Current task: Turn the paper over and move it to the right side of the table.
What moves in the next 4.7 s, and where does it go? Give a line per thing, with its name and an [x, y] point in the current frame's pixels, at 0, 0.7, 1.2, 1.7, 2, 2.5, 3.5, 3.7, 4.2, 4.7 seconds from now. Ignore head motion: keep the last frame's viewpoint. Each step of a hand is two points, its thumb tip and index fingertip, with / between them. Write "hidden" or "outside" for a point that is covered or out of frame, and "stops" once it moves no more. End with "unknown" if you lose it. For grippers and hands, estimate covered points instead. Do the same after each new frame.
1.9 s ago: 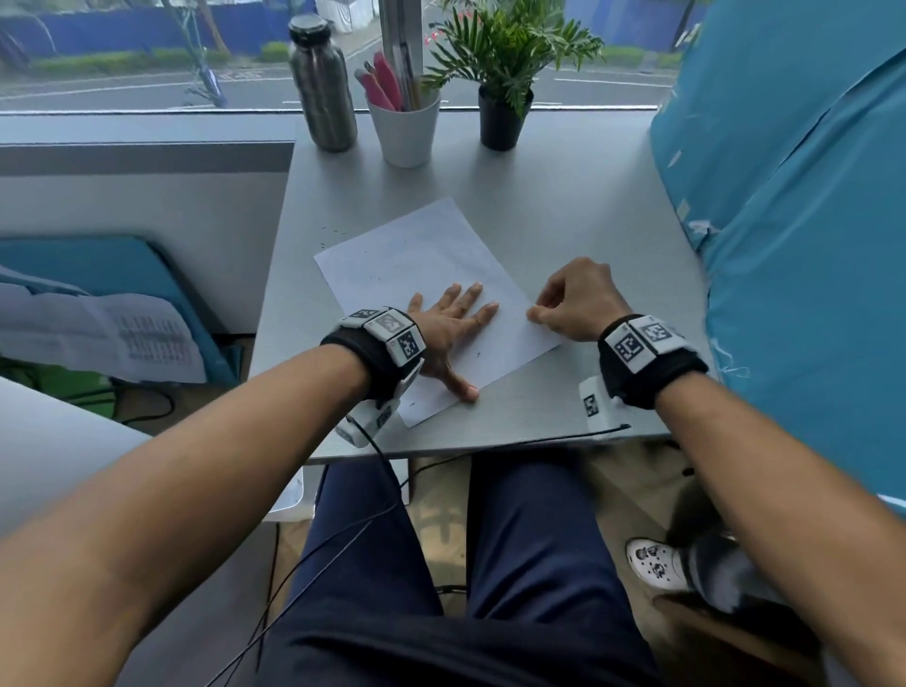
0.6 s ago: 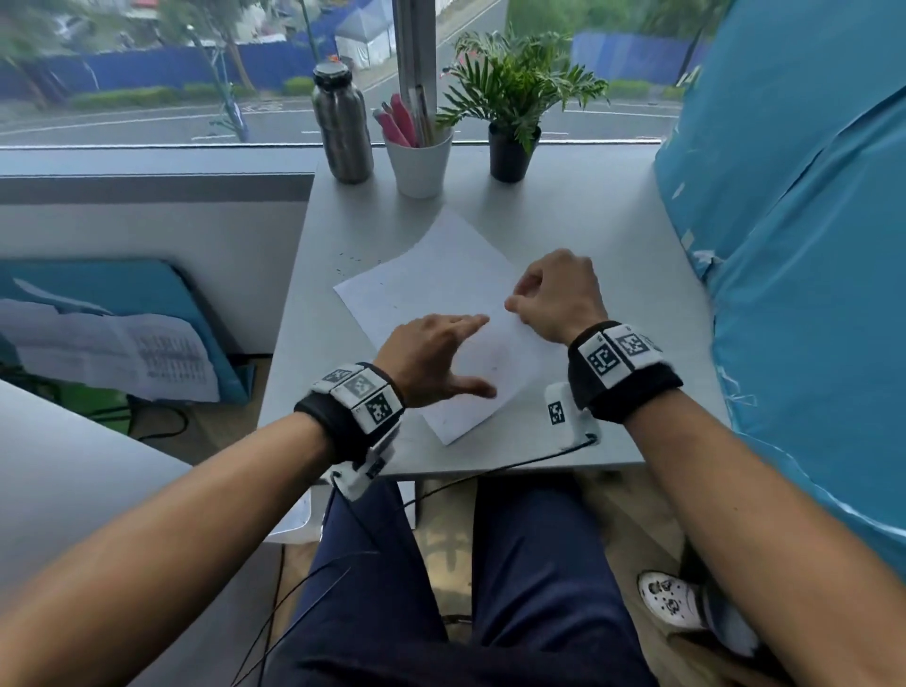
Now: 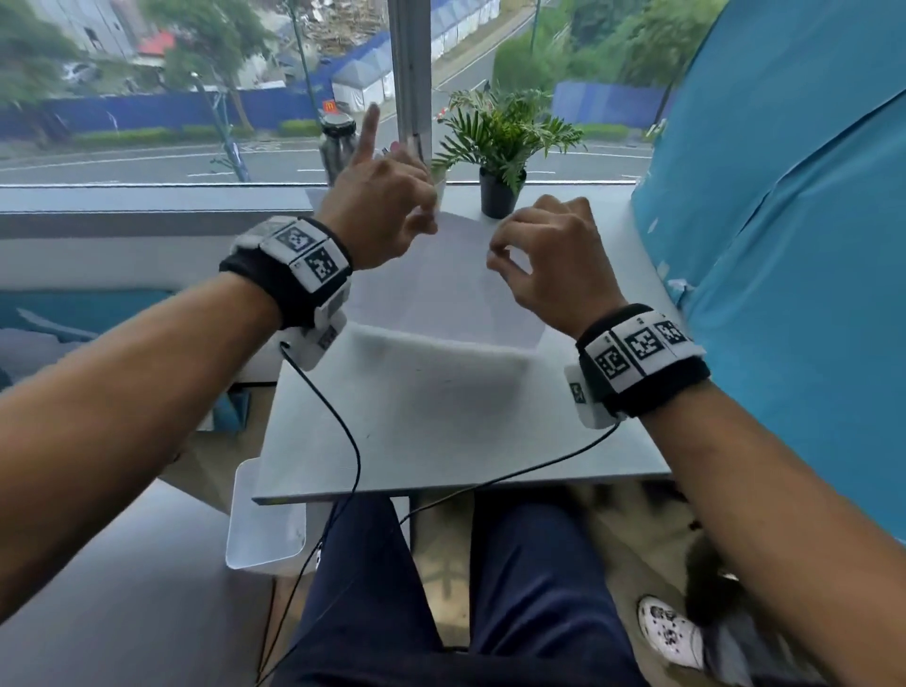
white sheet of paper: [442, 280] [450, 177] [560, 258] [585, 322] [591, 316] stops
left hand: [430, 223]/[431, 221] [365, 130]/[373, 143] [499, 258]/[499, 265] [543, 327]/[538, 285] [605, 456]/[619, 391] [502, 413]/[477, 353] [568, 402]/[559, 351] [517, 340]/[478, 297] [525, 309]/[506, 276] [507, 405]/[507, 350]
right hand: [494, 258]/[502, 258] [588, 259]/[596, 263] [617, 241]/[625, 241] [596, 361]/[608, 327] [634, 397]/[636, 363] [624, 397]/[633, 368] [609, 398]/[635, 370] [610, 397]/[634, 370] [610, 398]/[633, 369] [616, 385]/[641, 359]

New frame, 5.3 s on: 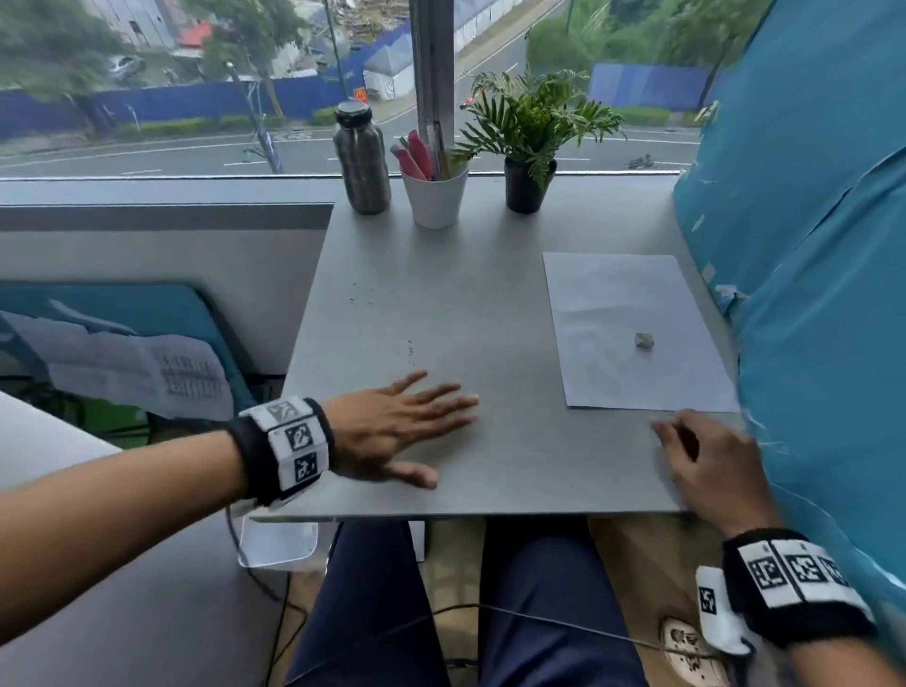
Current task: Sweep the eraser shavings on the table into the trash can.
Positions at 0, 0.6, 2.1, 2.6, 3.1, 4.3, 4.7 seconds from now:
left hand: [435, 481]/[472, 413] [376, 450]/[411, 372] [463, 433]/[476, 363] [466, 360]/[426, 297] [494, 357]/[474, 305] unknown
right hand: [658, 429]/[671, 446] [562, 426]/[573, 440] [650, 427]/[683, 464] stops

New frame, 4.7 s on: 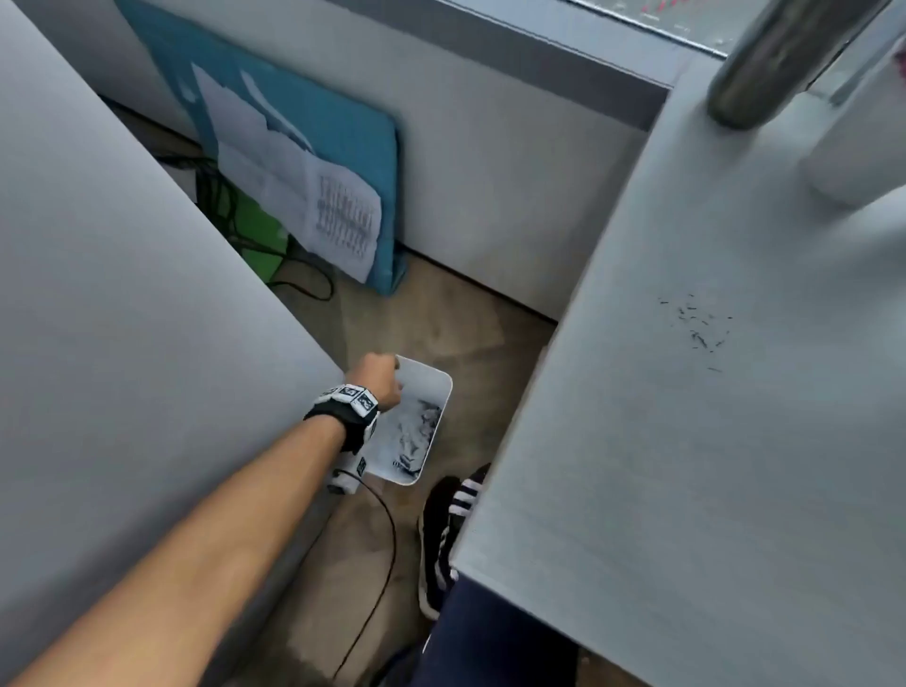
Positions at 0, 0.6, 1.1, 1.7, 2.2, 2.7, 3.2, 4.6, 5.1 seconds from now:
white plastic trash can: [408, 419] hidden hidden [495, 300] [504, 302] [500, 321] [504, 314] [501, 319] [472, 382]
dark eraser shavings: [699, 327] [699, 327] [699, 327] [699, 327] [641, 305] [598, 302] hidden hidden hidden

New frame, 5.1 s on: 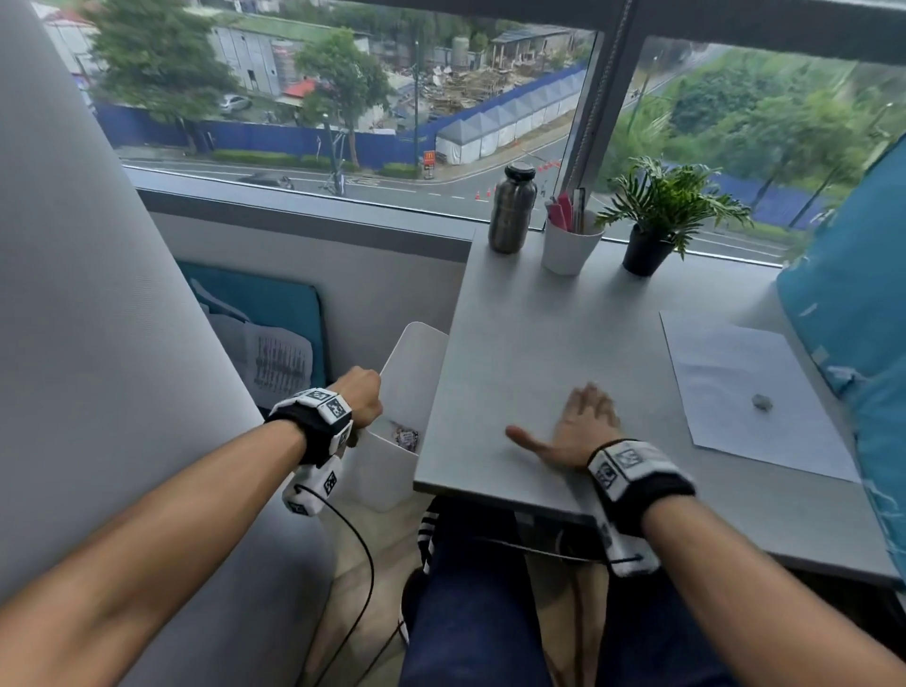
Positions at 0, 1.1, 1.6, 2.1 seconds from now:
white plastic trash can: [405, 404] [397, 435] [388, 446] hidden
left hand: [364, 398]/[361, 401] [349, 430]/[348, 432] [340, 458]/[339, 458] unknown
right hand: [510, 431]/[582, 392] [394, 455]/[431, 377] [536, 515]/[504, 412] unknown

